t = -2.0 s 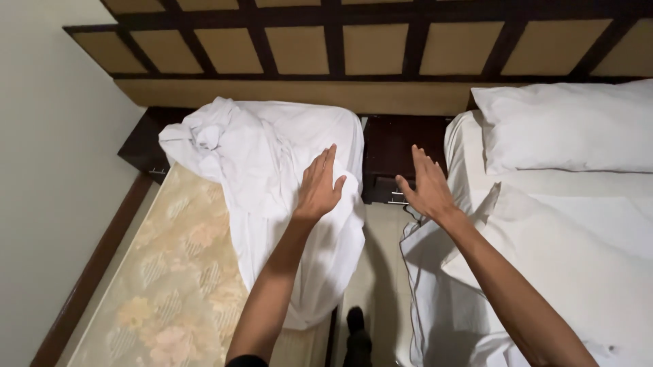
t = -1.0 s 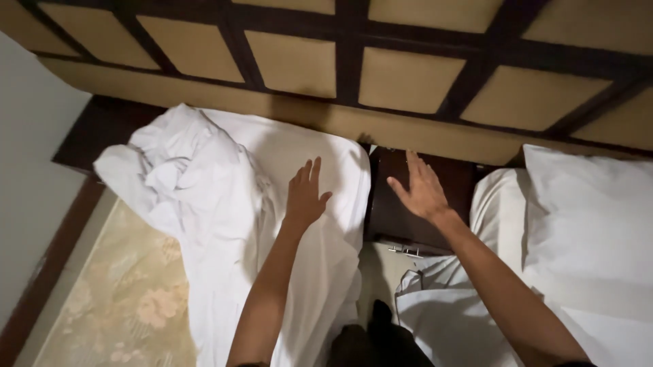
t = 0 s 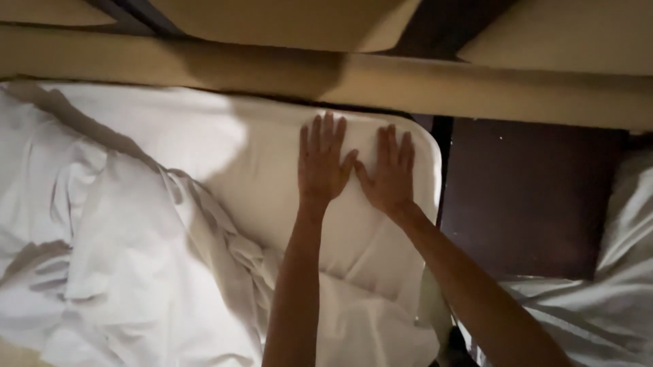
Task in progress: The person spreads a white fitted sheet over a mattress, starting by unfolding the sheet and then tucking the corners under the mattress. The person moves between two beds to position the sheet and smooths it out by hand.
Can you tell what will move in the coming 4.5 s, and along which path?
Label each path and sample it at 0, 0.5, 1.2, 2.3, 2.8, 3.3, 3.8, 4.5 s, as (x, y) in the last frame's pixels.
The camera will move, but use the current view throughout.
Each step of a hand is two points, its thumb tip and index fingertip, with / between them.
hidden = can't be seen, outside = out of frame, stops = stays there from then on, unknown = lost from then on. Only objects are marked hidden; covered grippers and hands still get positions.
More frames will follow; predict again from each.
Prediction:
white fitted sheet: (209, 224) (216, 243) (213, 215) (212, 211) (208, 210) (203, 173) (199, 171) (200, 190)
left hand: (353, 151)/(338, 118) (340, 152)/(331, 130) (353, 153)/(352, 129) (356, 153)/(359, 129) (353, 153)/(354, 125) (349, 167)/(338, 140) (337, 172)/(336, 165) (327, 196)/(318, 170)
right hand: (358, 165)/(384, 129) (347, 162)/(372, 129) (357, 171)/(388, 146) (348, 167)/(386, 153) (353, 168)/(383, 156) (355, 169)/(366, 142) (357, 155)/(342, 143) (335, 163)/(326, 139)

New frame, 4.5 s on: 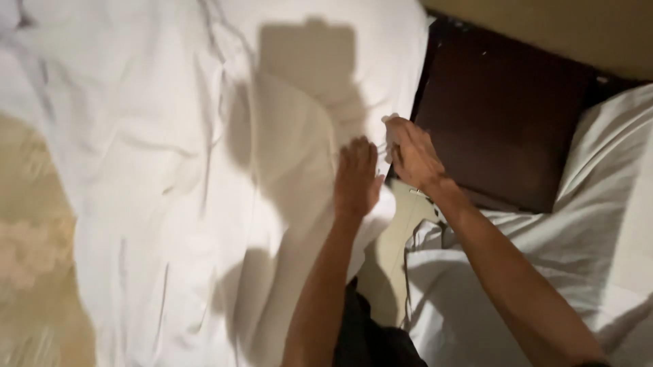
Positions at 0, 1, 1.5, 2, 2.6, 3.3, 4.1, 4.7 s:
white fitted sheet: (219, 163) (268, 200) (277, 204) (254, 224) (246, 240) (224, 241) (234, 271) (220, 283)
left hand: (379, 182)/(372, 151) (275, 292)/(262, 265) (270, 301)/(254, 279) (245, 306)/(246, 287) (225, 306)/(228, 302) (222, 325)/(223, 318) (209, 311)/(215, 287) (200, 324)/(203, 316)
right hand: (395, 145)/(386, 118) (284, 275)/(307, 236) (268, 315)/(288, 276) (282, 322)/(280, 293) (263, 332)/(262, 306) (253, 323)/(250, 298) (233, 345)/(228, 330) outside/(247, 350)

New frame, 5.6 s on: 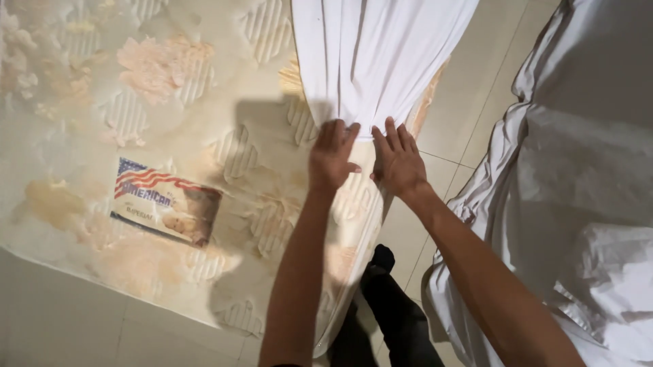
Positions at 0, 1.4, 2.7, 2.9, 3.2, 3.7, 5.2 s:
white fitted sheet: (375, 56) (364, 85) (344, 104) (342, 104) (343, 102) (334, 78) (273, 96)
left hand: (356, 165)/(355, 126) (333, 139)/(343, 129) (325, 194)/(329, 189) (315, 191)/(325, 178) (286, 143)/(294, 133) (265, 87)/(293, 70) (223, 166)/(228, 156)
right hand: (372, 177)/(376, 126) (352, 178)/(368, 143) (348, 185)/(352, 172) (345, 187)/(351, 174) (342, 198)/(348, 183) (322, 155)/(338, 133) (262, 179)/(269, 154)

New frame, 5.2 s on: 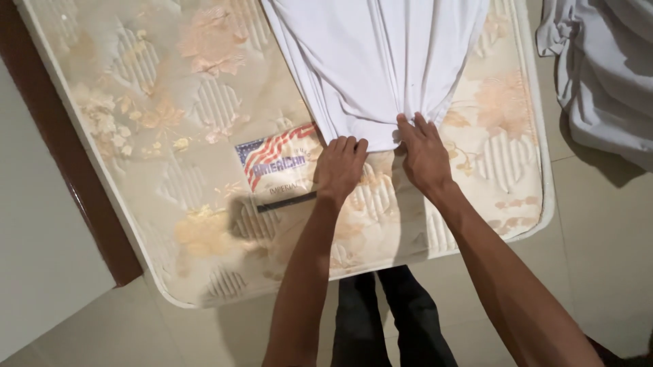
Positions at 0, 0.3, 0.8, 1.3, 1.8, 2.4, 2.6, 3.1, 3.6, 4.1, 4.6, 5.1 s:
white fitted sheet: (375, 61) (370, 51) (342, 48) (337, 32) outside outside outside outside (279, 9) (292, 6) (275, 0) (278, 3)
left hand: (362, 155)/(360, 144) (329, 134)/(323, 117) (295, 128)/(297, 105) (289, 120)/(291, 99) (280, 98)/(281, 86) (288, 106)/(282, 82) (270, 82)/(279, 65) (274, 82)/(284, 73) (307, 135)/(309, 108) (283, 98)/(289, 73) (301, 106)/(311, 100) (274, 82)/(289, 67)
right hand: (407, 143)/(400, 117) (352, 159)/(365, 112) (317, 160)/(337, 111) (301, 140)/(332, 105) (293, 118)/(319, 100) (331, 118)/(328, 99) (330, 125)/(320, 104) (333, 119)/(337, 117) (325, 127)/(332, 113) (362, 138)/(368, 118) (297, 139)/(298, 110) (318, 139)/(319, 127)

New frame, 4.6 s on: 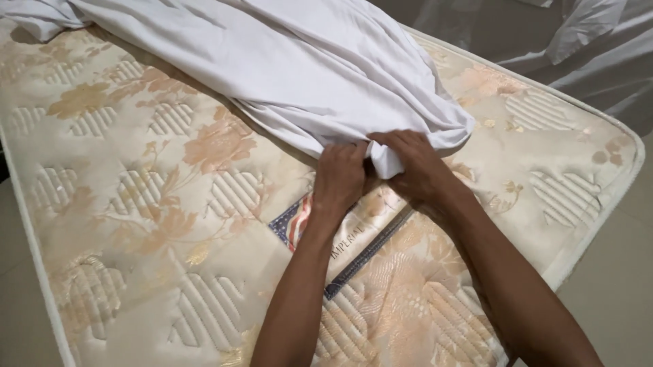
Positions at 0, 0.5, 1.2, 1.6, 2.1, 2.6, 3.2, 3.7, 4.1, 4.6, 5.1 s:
white fitted sheet: (311, 66) (315, 63) (322, 72) (323, 76) (316, 74) (318, 80) (323, 76) (325, 68) (317, 70) (321, 85) (315, 104)
left hand: (363, 158)/(367, 150) (327, 154)/(334, 134) (373, 164)/(377, 151) (357, 161)/(363, 135) (312, 154)/(313, 137) (334, 163)/(335, 141) (360, 168)/(358, 152) (355, 166)/(355, 141) (341, 160)/(343, 153) (379, 182)/(370, 173) (294, 190)/(300, 171)
right hand: (382, 181)/(371, 139) (405, 154)/(400, 137) (405, 175)/(418, 108) (405, 177)/(398, 140) (406, 204)/(409, 104) (422, 173)/(408, 136) (421, 180)/(405, 121) (396, 172)/(400, 139) (399, 168)/(399, 130) (399, 175)/(396, 160) (393, 182)/(394, 158)

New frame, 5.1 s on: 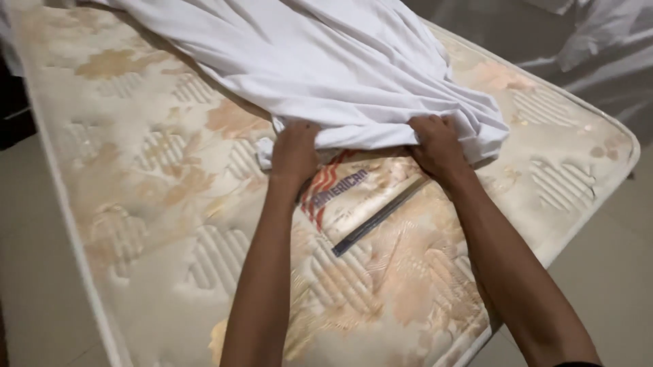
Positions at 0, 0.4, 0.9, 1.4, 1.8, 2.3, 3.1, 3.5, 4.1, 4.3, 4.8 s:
white fitted sheet: (337, 66) (319, 89) (324, 96) (323, 83) (316, 80) (325, 78) (340, 91) (306, 95) (255, 110) (259, 115) (278, 154)
left hand: (310, 149)/(317, 131) (313, 211)/(307, 195) (297, 208)/(293, 176) (298, 204)/(299, 166) (301, 199)/(297, 163) (297, 184)/(293, 149) (300, 212)/(301, 189) (296, 228)/(294, 207) (297, 237)/(296, 220) (291, 242)/(297, 231) (280, 279)/(282, 253)
right hand: (404, 146)/(406, 123) (417, 165)/(405, 145) (392, 171)/(380, 140) (383, 151)/(372, 134) (358, 183)/(340, 137) (346, 174)/(335, 140) (352, 172)/(335, 148) (346, 188)/(331, 165) (334, 236)/(336, 201) (333, 241)/(338, 213) (338, 252)/(344, 226)

